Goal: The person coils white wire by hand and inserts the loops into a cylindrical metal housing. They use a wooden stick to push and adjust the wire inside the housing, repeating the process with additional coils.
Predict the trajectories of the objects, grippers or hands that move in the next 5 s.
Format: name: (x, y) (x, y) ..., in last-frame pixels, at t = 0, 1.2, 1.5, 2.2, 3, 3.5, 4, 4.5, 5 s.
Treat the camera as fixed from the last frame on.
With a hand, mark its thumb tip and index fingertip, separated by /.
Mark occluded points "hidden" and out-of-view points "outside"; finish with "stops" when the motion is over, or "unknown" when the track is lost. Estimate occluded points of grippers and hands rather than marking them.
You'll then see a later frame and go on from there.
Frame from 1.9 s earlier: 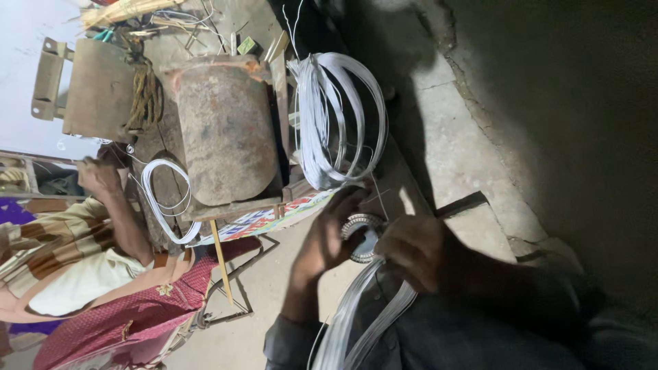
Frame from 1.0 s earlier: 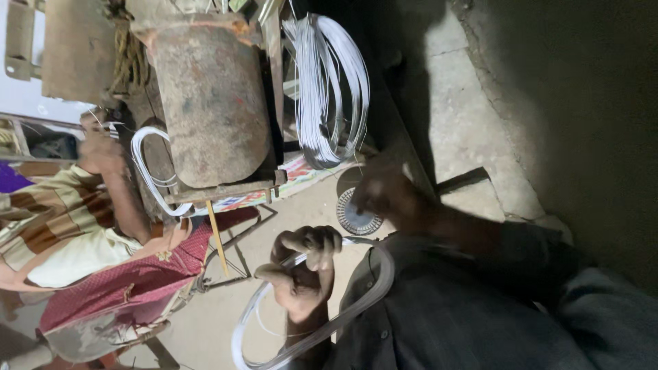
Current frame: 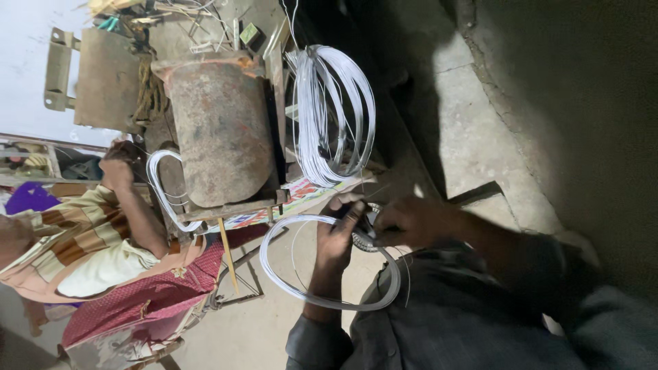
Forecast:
white wire coil: (329, 263) (334, 251) (323, 269) outside outside (315, 368) (348, 339) (346, 334) (292, 345)
left hand: (358, 207)/(360, 202) (360, 198)/(360, 179) (333, 205)/(342, 202) outside/(250, 364) outside outside/(303, 338) outside/(342, 359) outside outside
right hand: (381, 245)/(383, 237) (349, 53)/(346, 50) (417, 83)/(413, 61) (351, 279)/(340, 278) outside (323, 337)/(315, 332) (354, 289)/(351, 286) (354, 282)/(343, 279) (351, 298)/(337, 267)

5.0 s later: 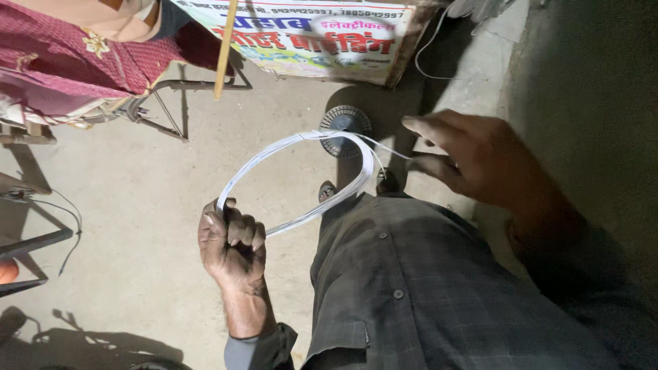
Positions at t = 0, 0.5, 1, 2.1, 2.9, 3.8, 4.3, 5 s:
white wire coil: (296, 185) (248, 197) (243, 168) (273, 147) (348, 154) (343, 148) (350, 157) (367, 162)
left hand: (205, 217)/(230, 205) (144, 203)/(176, 194) (132, 153)/(169, 152) (160, 127)/(193, 125) (280, 141)/(297, 138) (338, 124)/(341, 99) (337, 110)/(348, 96) (358, 133)/(365, 99)
right hand: (412, 167)/(411, 127) (371, 159)/(375, 152) (340, 204)/(354, 162) (336, 207)/(336, 163) (422, 142)/(405, 147) (357, 167)/(363, 153) (401, 164)/(403, 158) (406, 157)/(408, 151)

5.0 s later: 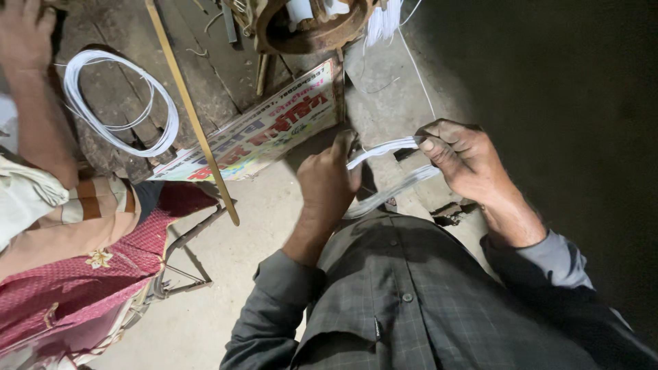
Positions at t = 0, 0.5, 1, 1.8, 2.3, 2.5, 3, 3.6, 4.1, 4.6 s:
white wire coil: (392, 174) (396, 154) (373, 168) (384, 183) (384, 201) (386, 207) (379, 195) (376, 183) (377, 182) (375, 160)
left hand: (366, 161)/(353, 134) (390, 170)/(406, 143) (356, 146)/(357, 137) (355, 156)/(349, 153) (356, 152)/(354, 149) (368, 170)/(370, 176) (349, 164)/(348, 171) (361, 155)/(361, 143) (359, 153)/(353, 145) (155, 87)/(187, 72)
right hand: (421, 146)/(418, 142) (410, 130)/(405, 134) (404, 138)/(393, 125) (387, 160)/(381, 151) (405, 184)/(399, 172) (420, 199)/(408, 184) (402, 170)/(395, 158) (383, 147)/(380, 145) (386, 145)/(381, 140) (411, 122)/(407, 124)

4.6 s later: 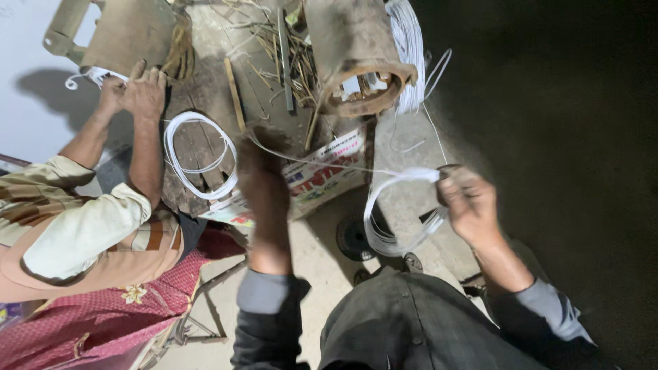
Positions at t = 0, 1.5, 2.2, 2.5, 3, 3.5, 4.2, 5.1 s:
white wire coil: (407, 211) (359, 208) (377, 188) (382, 182) (353, 183) (334, 186) (324, 177) (316, 184)
left hand: (241, 140)/(264, 132) (348, 221)/(316, 162) (355, 168)/(338, 147) (350, 155)/(347, 134) (312, 141)/(326, 132) (290, 138)/(310, 132) (287, 146)/(304, 128) (276, 168)/(288, 143)
right hand: (439, 180)/(435, 181) (382, 253)/(396, 178) (397, 233)/(416, 162) (397, 233)/(427, 164) (360, 236)/(422, 177) (349, 240)/(405, 187) (339, 232)/(383, 182) (333, 233)/(376, 185)

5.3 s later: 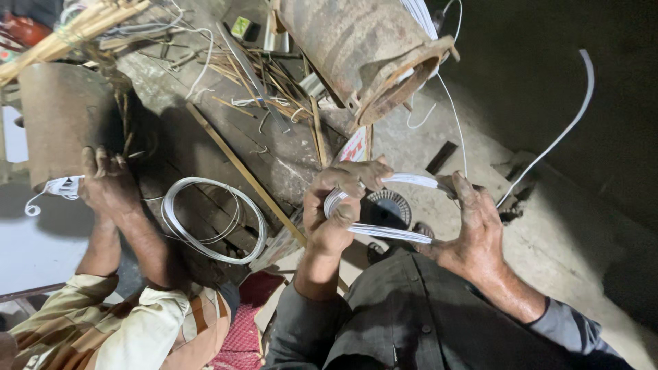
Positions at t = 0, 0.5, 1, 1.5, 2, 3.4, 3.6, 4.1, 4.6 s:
white wire coil: (393, 208) (407, 187) (472, 136) (557, 95) (545, 117) (441, 205) (443, 204) (434, 199) (437, 194)
left hand: (349, 211)/(358, 190) (348, 168)/(370, 168) (355, 151)/(361, 136) (383, 153)/(361, 115) (377, 153)/(369, 110) (379, 163)/(402, 184) (384, 158)/(401, 165) (395, 149)/(404, 150) (327, 155)/(321, 150)
right hand: (415, 237)/(460, 175) (429, 224)/(453, 152) (457, 200)/(486, 136) (470, 189)/(519, 136) (459, 204)/(502, 156) (466, 223)/(478, 184) (465, 242)/(482, 184) (463, 234)/(462, 196) (443, 174)/(438, 171)

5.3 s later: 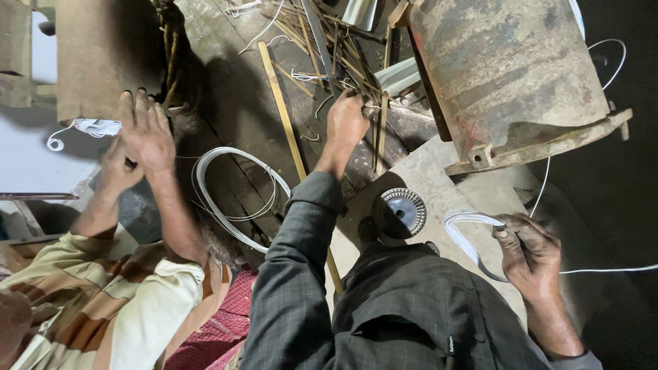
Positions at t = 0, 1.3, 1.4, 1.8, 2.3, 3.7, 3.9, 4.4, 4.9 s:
white wire coil: (485, 245) (482, 248) (494, 255) (534, 278) (578, 316) (533, 266) (527, 264) (514, 241) (542, 284)
left hand: (366, 107)/(370, 95) (444, 214)/(452, 209) (462, 221)/(473, 219) (532, 254)/(535, 246) (550, 283)/(571, 279) (508, 222)/(484, 179) (479, 201)/(502, 186) (455, 207)/(481, 207) (483, 236)/(499, 226)
right hand: (497, 229)/(497, 222) (492, 229)/(492, 223) (500, 232)/(499, 226) (521, 277)/(549, 248) (576, 296)/(589, 284) (542, 241)/(536, 243) (542, 243)/(539, 243) (551, 222)/(534, 209) (547, 224)/(570, 215)

